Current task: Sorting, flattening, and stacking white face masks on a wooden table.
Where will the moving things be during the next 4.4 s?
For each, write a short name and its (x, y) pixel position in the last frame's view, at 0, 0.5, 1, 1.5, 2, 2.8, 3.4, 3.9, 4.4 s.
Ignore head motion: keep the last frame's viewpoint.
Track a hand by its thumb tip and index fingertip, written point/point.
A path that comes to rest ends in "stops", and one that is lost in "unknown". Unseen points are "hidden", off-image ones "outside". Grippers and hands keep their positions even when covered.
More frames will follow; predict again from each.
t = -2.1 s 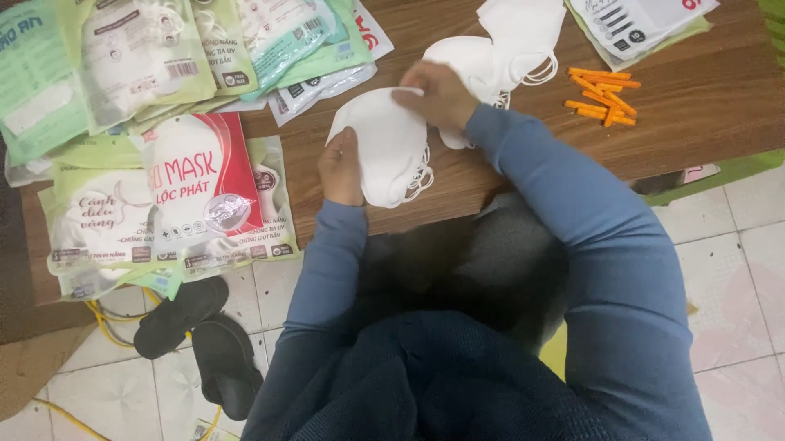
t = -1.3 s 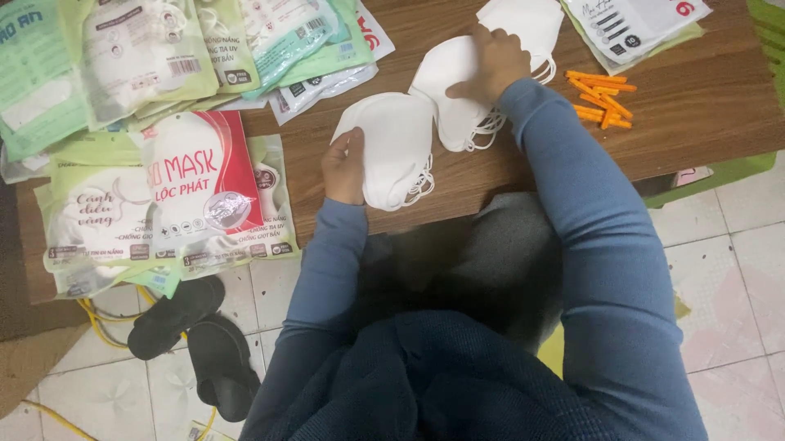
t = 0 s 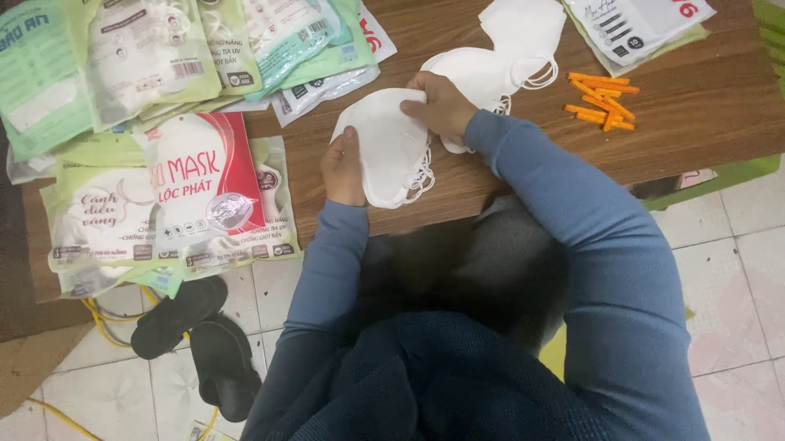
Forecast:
white face mask: (469, 76) (469, 76) (456, 85) (408, 125) (398, 147) hidden hidden hidden hidden
white face mask: hidden hidden hidden hidden hidden (451, 98) (453, 96) (428, 96) (395, 151)
left hand: (350, 130)/(368, 135) (357, 132)/(371, 134) (358, 132)/(374, 134) (352, 131)/(368, 148) (362, 131)/(371, 130) stops
right hand: (402, 103)/(408, 99) (447, 95)/(473, 41) (465, 49)/(467, 32) (421, 89)/(423, 92) (432, 74)/(433, 74) (459, 87)/(472, 43) (466, 72)/(479, 48) (445, 52)/(452, 44) (411, 94)/(415, 98)

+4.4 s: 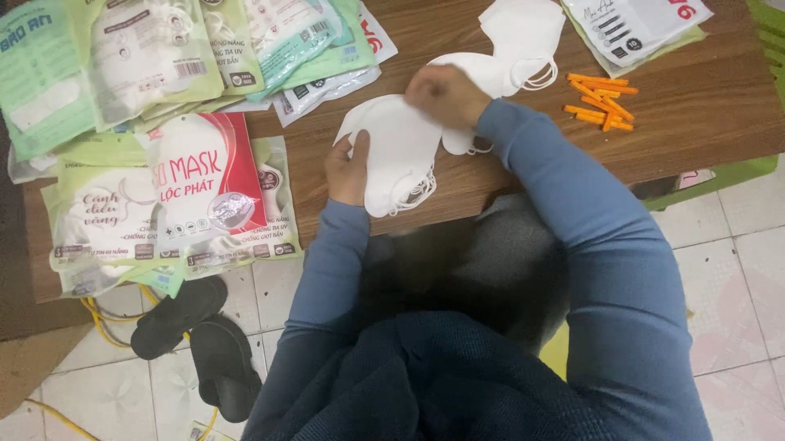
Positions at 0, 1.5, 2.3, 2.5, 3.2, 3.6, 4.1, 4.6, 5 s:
white face mask: (472, 76) (452, 104) (415, 134) (399, 149) hidden hidden hidden hidden hidden
white face mask: hidden hidden hidden hidden (448, 106) (447, 104) (451, 102) (415, 132) (399, 158)
left hand: (364, 133)/(373, 132) (366, 133)/(375, 133) (363, 133)/(372, 130) (365, 132)/(372, 132) (366, 141)/(360, 120) (379, 144)/(382, 136) (378, 144)/(379, 135) (364, 134)/(372, 131) (368, 137)/(367, 131)
right hand: (411, 95)/(415, 100) (451, 101)/(474, 59) (422, 96)/(423, 99) (404, 119)/(408, 117) (444, 103)/(460, 49) (445, 96)/(466, 56) (461, 69)/(462, 58) (421, 87)/(426, 80) (418, 88)/(417, 86)

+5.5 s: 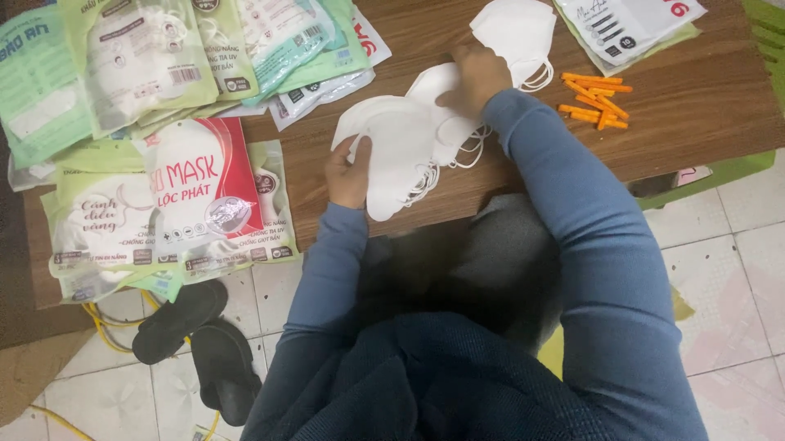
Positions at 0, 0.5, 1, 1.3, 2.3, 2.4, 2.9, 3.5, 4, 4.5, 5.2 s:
stack of white face masks: (389, 153) (386, 153) (388, 155) (388, 155) (388, 153) (388, 153) (363, 148) (369, 148) (323, 149) (346, 151) (361, 153)
white face mask: (442, 103) (441, 44) (393, 154) (394, 158) hidden hidden hidden hidden hidden hidden hidden
white face mask: hidden hidden (457, 89) (457, 89) (442, 107) (443, 105) (428, 55) (373, 143) hidden hidden hidden
white face mask: hidden hidden hidden hidden hidden hidden (435, 114) (435, 114) (435, 114) (426, 112) (373, 148)
left hand: (367, 140)/(365, 133) (360, 137)/(366, 133) (349, 135)/(372, 145) (357, 136)/(373, 140) (356, 137)/(369, 134) (356, 136)/(369, 133) (321, 137)/(335, 127) (323, 134)/(342, 122) (302, 138)/(317, 124) (320, 150)/(319, 128) (329, 147)/(336, 137)
right hand: (439, 101)/(451, 50) (474, 10)/outside (392, 115)/(396, 112) (386, 117)/(390, 115) (451, 97)/(460, 77) (459, 86)/(461, 71) (454, 24)/outside (386, 108)/(390, 105) (434, 95)/(447, 53) (442, 97)/(450, 78) (394, 130)/(388, 101)

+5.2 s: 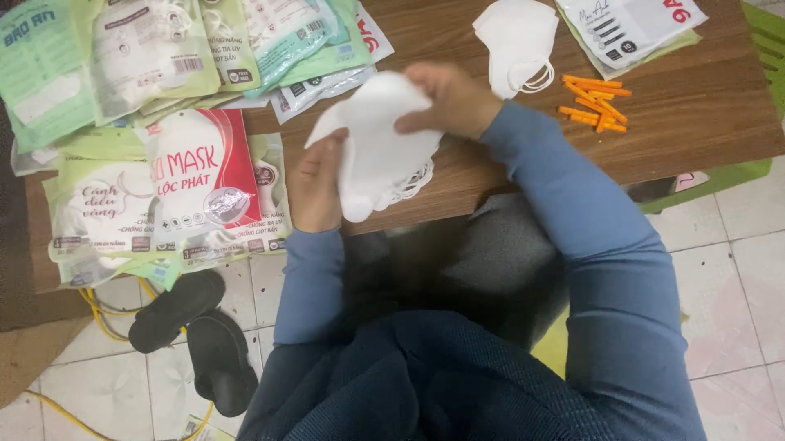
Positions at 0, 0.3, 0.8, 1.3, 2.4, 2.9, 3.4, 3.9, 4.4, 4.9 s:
stack of white face masks: (365, 149) (366, 152) (368, 156) (356, 160) (346, 150) (346, 152) (346, 152) (338, 148) (361, 153) (330, 146)
white face mask: (386, 137) (367, 147) (365, 148) (369, 72) hidden hidden hidden hidden hidden hidden
white face mask: (516, 42) (516, 42) (516, 42) (516, 42) (467, 72) (462, 86) (465, 87) (465, 59) (376, 143) hidden
white face mask: hidden hidden hidden hidden hidden hidden hidden hidden (477, 63) (457, 75)
left hand: (334, 143)/(341, 133) (340, 148)/(343, 150) (333, 148)/(333, 142) (321, 147)/(325, 142) (318, 148)/(314, 132) (329, 154)/(320, 135) (328, 155)/(320, 136) (318, 151)/(312, 134) (334, 150)/(333, 140) (298, 148)/(304, 130)
right hand: (399, 128)/(395, 98) (384, 129)/(379, 96) (383, 105)/(388, 102) (426, 47)/(435, 35) (461, 86)/(458, 67) (452, 112)/(480, 48) (464, 104)/(489, 44) (487, 32)/(494, 21) (391, 107)/(395, 102) (465, 65)/(482, 32)

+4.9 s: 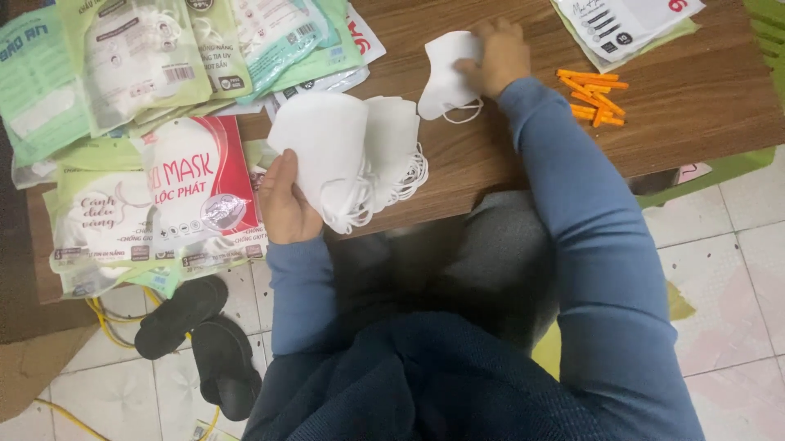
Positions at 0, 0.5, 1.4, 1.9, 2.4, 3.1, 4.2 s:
stack of white face masks: (320, 151) (321, 151) (402, 119) (339, 93) (369, 113) (388, 122) (370, 123)
white face mask: (449, 74) (450, 84) (406, 102) hidden hidden hidden hidden
pile of white face masks: (392, 145) (392, 145) (407, 105) (414, 84) (474, 12) (464, 11) outside
white face mask: hidden hidden hidden hidden hidden (479, 62) (466, 79)
left hand: (288, 154)/(294, 135) (291, 154)/(291, 138) (392, 108)/(380, 113) (317, 91)/(310, 98) (349, 108)/(344, 116) (369, 118)/(365, 120) (355, 120)/(350, 126)
right hand: (457, 63)/(473, 29) (459, 93)/(481, 60) (419, 113)/(429, 78) (401, 154)/(398, 125) (453, 78)/(469, 60) (482, 55)/(517, 18) (478, 53)/(489, 26)

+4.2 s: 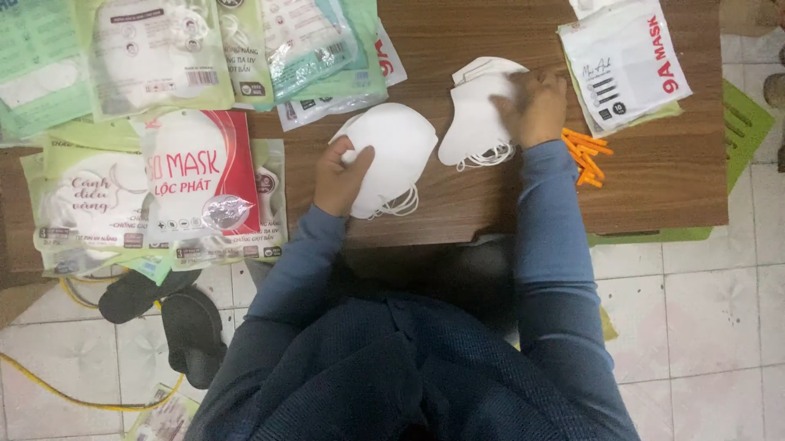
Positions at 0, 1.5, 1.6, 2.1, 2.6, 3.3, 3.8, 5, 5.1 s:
stack of white face masks: (386, 157) (396, 161) (396, 160) (384, 152) (395, 161) (401, 167) (388, 166) (390, 179) (384, 143)
white face mask: (478, 118) (408, 158) (408, 157) (483, 99) (403, 161) hidden hidden hidden hidden
white face mask: hidden hidden hidden hidden (508, 100) (491, 110) (434, 146) hidden hidden
left hand: (372, 150)/(366, 155) (376, 137)/(381, 137) (371, 136)/(380, 137) (354, 135)/(367, 135) (376, 140)/(378, 130) (385, 155)/(364, 121) (377, 144)/(380, 139) (332, 150)/(364, 145) (339, 152)/(357, 150)
right hand: (495, 98)/(510, 76) (433, 122)/(425, 121) (437, 119)/(423, 118) (524, 77)/(518, 68) (433, 116)/(424, 111) (511, 98)/(529, 79) (448, 122)/(450, 110) (398, 173)/(394, 144) (393, 174)/(393, 146)

